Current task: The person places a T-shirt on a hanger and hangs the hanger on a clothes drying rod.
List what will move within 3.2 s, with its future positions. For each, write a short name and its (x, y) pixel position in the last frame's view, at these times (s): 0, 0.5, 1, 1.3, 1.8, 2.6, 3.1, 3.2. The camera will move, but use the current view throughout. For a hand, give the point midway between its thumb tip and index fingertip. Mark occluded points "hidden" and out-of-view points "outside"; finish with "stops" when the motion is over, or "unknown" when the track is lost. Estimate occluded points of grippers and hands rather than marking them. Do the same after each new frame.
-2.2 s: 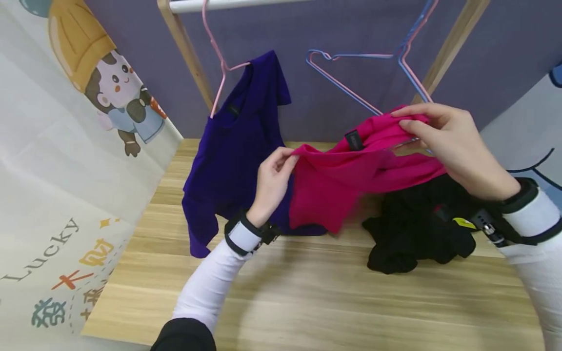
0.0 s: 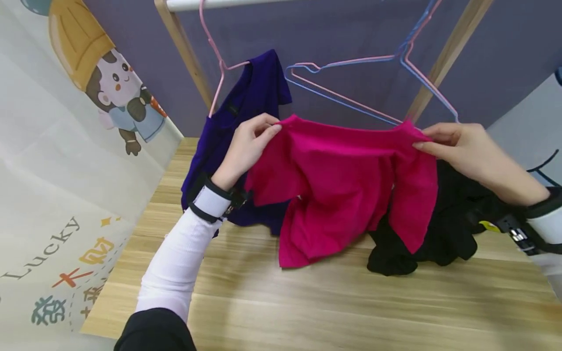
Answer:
magenta T-shirt: (341, 182) (336, 197) (333, 208) (341, 204) (341, 204) (339, 205) (339, 205) hidden
blue wire hanger: (391, 64) (391, 64) (391, 64) (391, 64) (391, 64) (397, 54) (395, 53) hidden
left hand: (282, 124) (283, 155) (288, 171) (295, 170) (294, 176) (292, 184) (296, 185) unknown
right hand: (422, 142) (405, 169) (402, 181) (418, 150) (452, 100) (446, 85) (429, 70) unknown

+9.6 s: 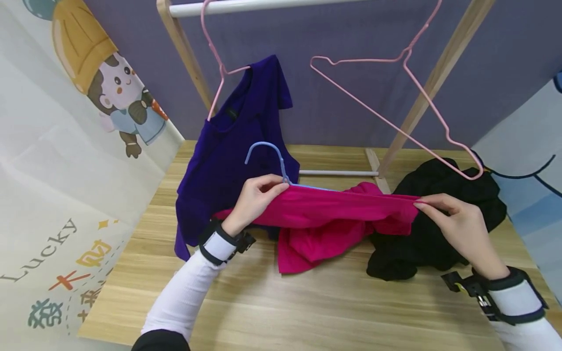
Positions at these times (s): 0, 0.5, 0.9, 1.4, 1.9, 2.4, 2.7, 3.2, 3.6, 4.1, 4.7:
magenta T-shirt: (329, 216) (323, 222) (322, 223) (320, 225) (324, 224) (330, 223) (331, 224) (338, 219) (338, 222) (343, 214) (338, 164)
blue wire hanger: (286, 179) (299, 191) (311, 192) (317, 192) (325, 187) (338, 184) (344, 183) (343, 173) (338, 172) (344, 153) (372, 78)
left hand: (289, 185) (298, 195) (310, 195) (316, 197) (308, 195) (293, 202) (282, 206) (277, 189) (276, 179) (270, 158) (277, 187)
right hand: (424, 205) (398, 196) (368, 200) (354, 202) (380, 211) (394, 211) (399, 211) (413, 214) (411, 234) (413, 230) (418, 178)

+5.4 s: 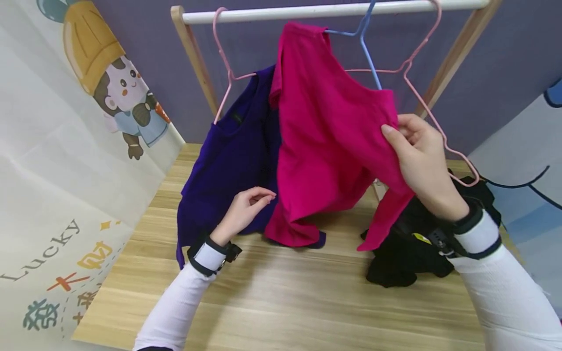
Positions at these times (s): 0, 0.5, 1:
magenta T-shirt: (329, 135) (314, 140) hidden
blue wire hanger: (361, 35) (332, 46) hidden
right hand: (386, 125) (354, 124) unknown

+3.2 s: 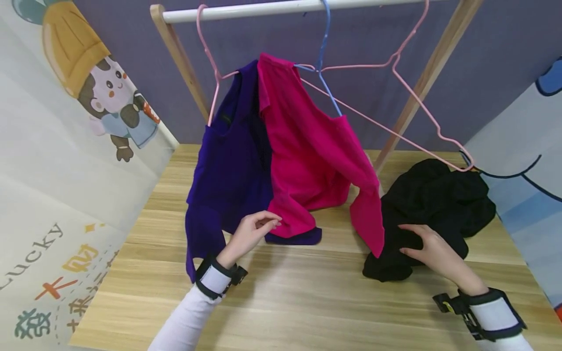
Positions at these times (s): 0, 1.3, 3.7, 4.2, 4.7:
black T-shirt: (430, 210) (427, 201) (368, 224) (355, 218) (370, 201)
left hand: (280, 222) (288, 226) (264, 183) (227, 154) (270, 169)
right hand: (404, 241) (417, 211) unknown

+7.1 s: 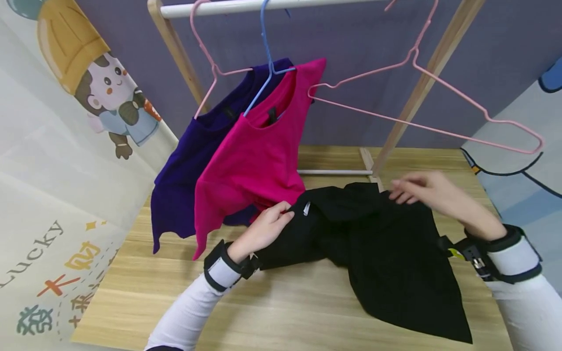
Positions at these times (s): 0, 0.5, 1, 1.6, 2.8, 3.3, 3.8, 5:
black T-shirt: (373, 239) (372, 246) (371, 249) (368, 252) (353, 223) (368, 193) (381, 173) (375, 214)
left hand: (293, 217) (309, 230) (345, 269) (343, 209) (305, 129) (265, 101) (272, 117) (303, 186)
right hand: (397, 186) (357, 198) (344, 200) (343, 210) (315, 245) (399, 155) (454, 119) (418, 172)

